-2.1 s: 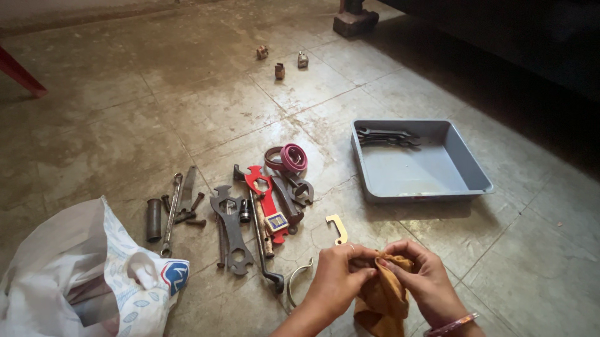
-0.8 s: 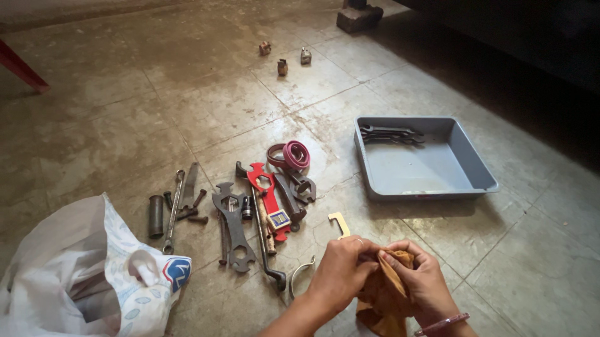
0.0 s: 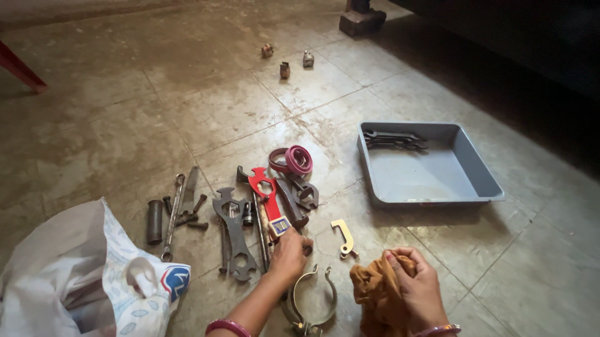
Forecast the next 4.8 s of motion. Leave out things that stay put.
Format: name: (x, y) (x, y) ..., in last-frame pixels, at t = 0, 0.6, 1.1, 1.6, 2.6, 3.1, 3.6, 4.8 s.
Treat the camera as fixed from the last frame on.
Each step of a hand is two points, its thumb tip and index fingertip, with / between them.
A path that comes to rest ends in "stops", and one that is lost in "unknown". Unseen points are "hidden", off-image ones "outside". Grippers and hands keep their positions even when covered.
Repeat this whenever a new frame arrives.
orange-brown cloth: (380, 295) (376, 292) (376, 287) (377, 291) (388, 292) (392, 296) (393, 293) (384, 293)
left hand: (305, 250)/(310, 243) (292, 236)/(291, 236) (312, 241)/(307, 239) (373, 251)/(371, 253) (380, 253)/(376, 256) (382, 250)/(380, 252) (383, 251)/(383, 249) (379, 248)/(387, 247)
right hand: (388, 256)/(387, 255) (384, 253)/(383, 250) (392, 255)/(385, 254) (392, 253)/(373, 246) (393, 249)/(385, 247) (393, 260)/(381, 253) (396, 264)/(399, 255) (389, 261)/(377, 247)

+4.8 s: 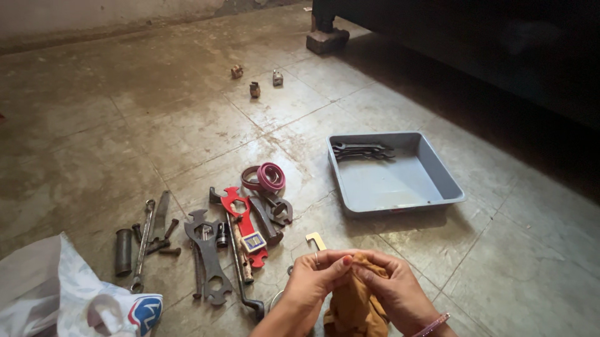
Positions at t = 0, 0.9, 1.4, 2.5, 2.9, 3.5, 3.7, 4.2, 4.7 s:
thin metal bolt: (328, 266) (328, 266) (328, 266) (328, 266) hidden hidden hidden (342, 256) (359, 258)
left hand: (347, 258)/(355, 256) (359, 261)/(358, 253) (332, 241)/(326, 230) (323, 267)/(326, 256) (333, 260)/(334, 257) (361, 258)/(363, 258) (363, 258)/(363, 263) (365, 261)/(365, 256) (353, 257)/(354, 258)
right hand: (358, 269)/(347, 257) (370, 252)/(366, 250) (352, 268)/(346, 266) (374, 261)/(369, 259) (397, 265)/(388, 266) (377, 272)/(375, 256) (372, 272)/(371, 258) (378, 264)/(373, 260) (383, 275)/(380, 261)

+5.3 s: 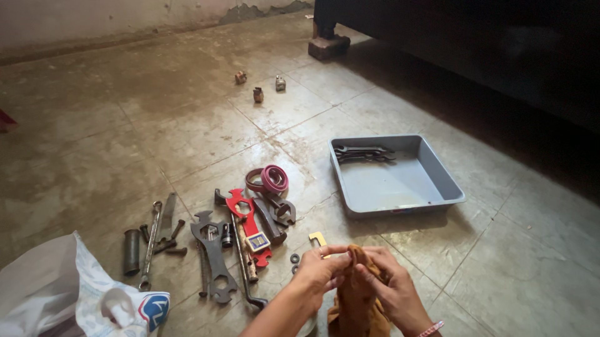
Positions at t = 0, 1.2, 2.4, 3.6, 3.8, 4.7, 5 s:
orange-brown cloth: (356, 300) (350, 307) (318, 284) stops
metal ring clamp: (295, 305) (295, 305) (284, 312) stops
thin metal bolt: hidden (304, 239) (291, 283) (298, 289) (298, 288) (291, 288) (291, 288)
left hand: (348, 257)/(351, 252) (311, 251)/(314, 234) (288, 290)/(281, 278) (288, 288)/(292, 283) (291, 290)/(291, 286) (283, 269)/(283, 262) (280, 266)/(283, 261)
right hand: (359, 270)/(353, 256) (357, 294)/(354, 277) (325, 251)/(327, 245) (315, 289)/(310, 289) (314, 289)/(307, 288) (326, 266)/(323, 254) (322, 278)/(323, 254)

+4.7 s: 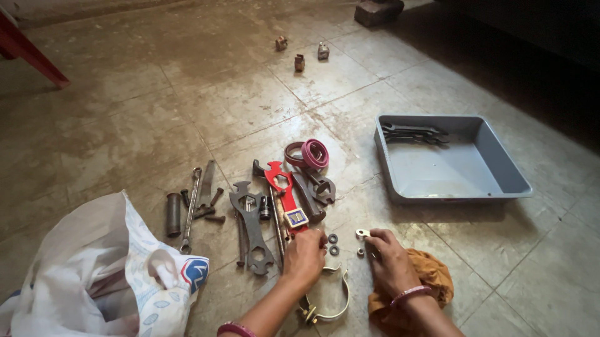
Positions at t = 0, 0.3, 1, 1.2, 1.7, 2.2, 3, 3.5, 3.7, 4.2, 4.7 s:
left hand: (323, 250)/(324, 243) (321, 247)/(323, 242) (321, 245)/(323, 238) (327, 253)/(328, 243) (337, 269)/(334, 262) (334, 269)/(334, 264) (337, 271)/(342, 262) stops
right hand: (369, 252)/(366, 239) (364, 264)/(366, 239) (336, 255)/(334, 243) (337, 251)/(338, 241) (346, 255)/(348, 246) (351, 265)/(344, 262) (370, 248)/(364, 237) (347, 237)/(343, 223) (364, 246)/(377, 226) (371, 264)/(382, 246) (384, 246)/(386, 236)

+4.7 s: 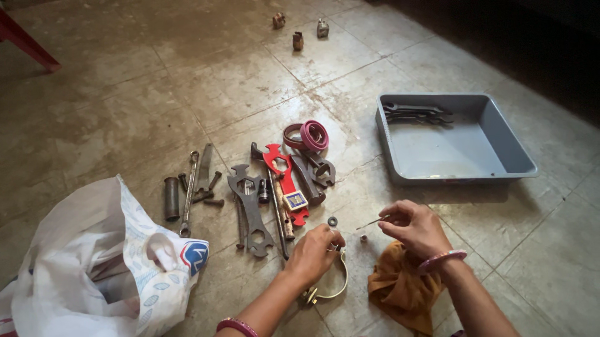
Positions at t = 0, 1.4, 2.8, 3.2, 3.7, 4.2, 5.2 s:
brass hook-shaped latch plate: (372, 223) (348, 228) stops
right hand: (383, 226)/(385, 217) (349, 230)/(347, 218) (337, 204)/(341, 201) (349, 258)/(350, 251) (352, 259)/(351, 249) (353, 254)/(341, 247) (342, 258)/(343, 250)

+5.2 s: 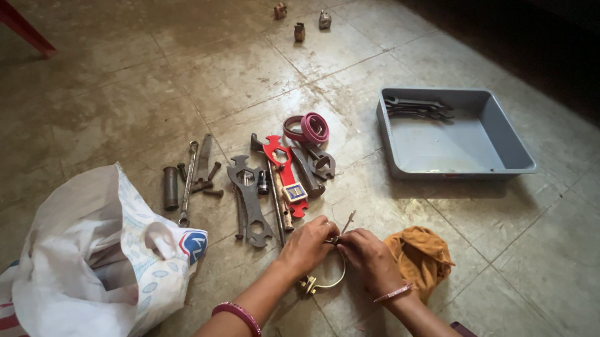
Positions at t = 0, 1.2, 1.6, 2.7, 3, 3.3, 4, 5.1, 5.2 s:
left hand: (331, 244)/(334, 234) (328, 242)/(335, 236) (331, 241)/(335, 234) (321, 221)/(324, 213) (321, 213)/(323, 209) (330, 225)/(326, 218) (326, 228)/(325, 223) stops

